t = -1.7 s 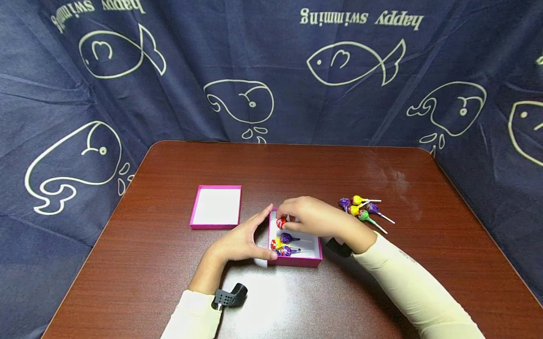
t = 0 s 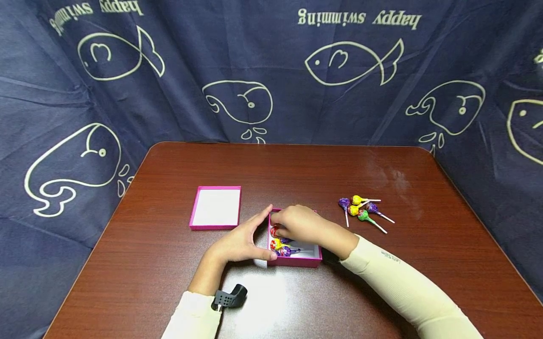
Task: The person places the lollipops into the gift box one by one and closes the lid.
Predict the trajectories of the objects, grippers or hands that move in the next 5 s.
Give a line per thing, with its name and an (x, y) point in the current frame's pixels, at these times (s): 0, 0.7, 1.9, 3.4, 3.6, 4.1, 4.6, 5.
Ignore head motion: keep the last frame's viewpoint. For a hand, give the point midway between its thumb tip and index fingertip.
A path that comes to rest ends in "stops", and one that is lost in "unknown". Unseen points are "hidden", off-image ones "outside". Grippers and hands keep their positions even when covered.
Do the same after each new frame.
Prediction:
purple lollipop: (344, 203) hidden (343, 203) (319, 195) (310, 200) (295, 206) (286, 216) (282, 224)
right hand: (282, 234) (307, 205) (350, 202) (324, 196) (316, 200) (299, 209) (290, 219) (290, 225)

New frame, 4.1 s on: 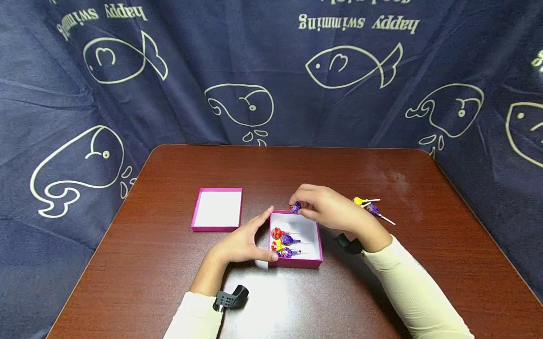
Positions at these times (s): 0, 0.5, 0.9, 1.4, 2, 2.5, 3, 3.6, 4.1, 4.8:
purple lollipop: (296, 207) (287, 217) (283, 225) (284, 229) (284, 230) (285, 230) (283, 229) (277, 226) stops
right hand: (300, 210) (291, 220) (291, 226) (294, 230) (292, 232) (289, 233) (286, 235) (281, 236) (288, 237) (289, 235)

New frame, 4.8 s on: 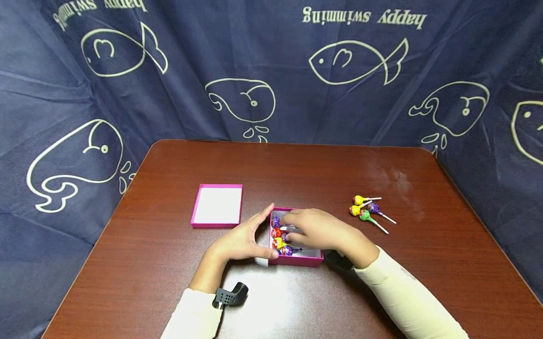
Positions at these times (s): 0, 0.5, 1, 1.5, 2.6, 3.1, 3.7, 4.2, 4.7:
purple lollipop: (374, 208) (373, 208) (373, 207) (372, 207) (355, 200) (317, 206) (288, 216) (286, 224) (284, 227)
right hand: (289, 233) (322, 200) (363, 196) (380, 206) (360, 204) (321, 210) (294, 221) (293, 228) (293, 231)

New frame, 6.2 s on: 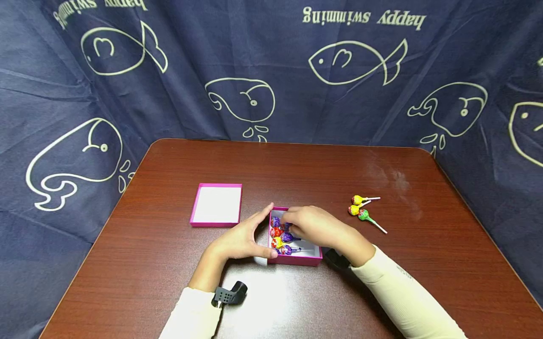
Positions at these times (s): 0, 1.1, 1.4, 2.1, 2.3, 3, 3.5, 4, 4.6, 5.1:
green lollipop: (364, 215) (364, 215) (364, 215) (363, 215) (364, 216) (363, 213) (348, 210) (318, 215) (284, 239) (280, 244)
right hand: (293, 230) (329, 202) (357, 201) (367, 215) (368, 217) (367, 215) (352, 213) (322, 218) (291, 240) (288, 245)

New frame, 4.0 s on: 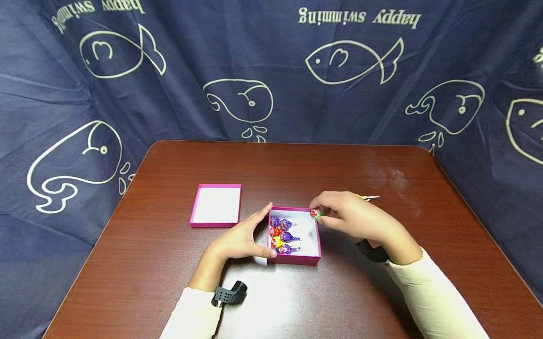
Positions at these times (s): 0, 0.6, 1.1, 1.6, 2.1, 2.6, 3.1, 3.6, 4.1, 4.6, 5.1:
green lollipop: (316, 214) (282, 238) (278, 243) stops
right hand: (320, 217) (290, 239) (286, 245) (288, 247) (289, 247) (289, 246) (290, 246) (289, 249) (293, 239) (344, 205) (362, 209)

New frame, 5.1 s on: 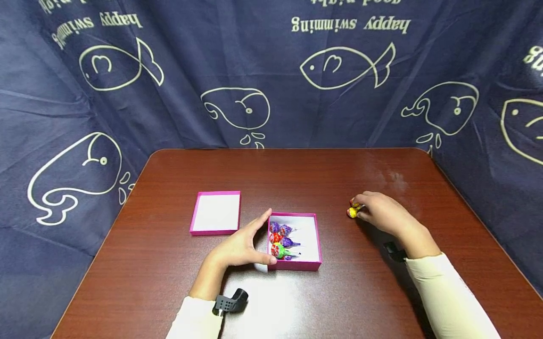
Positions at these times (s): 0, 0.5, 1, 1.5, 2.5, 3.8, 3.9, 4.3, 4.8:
yellow lollipop: (352, 213) (351, 214) (350, 215) (337, 209) (282, 235) (278, 240) stops
right hand: (361, 212) (357, 217) (356, 218) (340, 212) (286, 237) (286, 241) (287, 239) (308, 218) (350, 201)

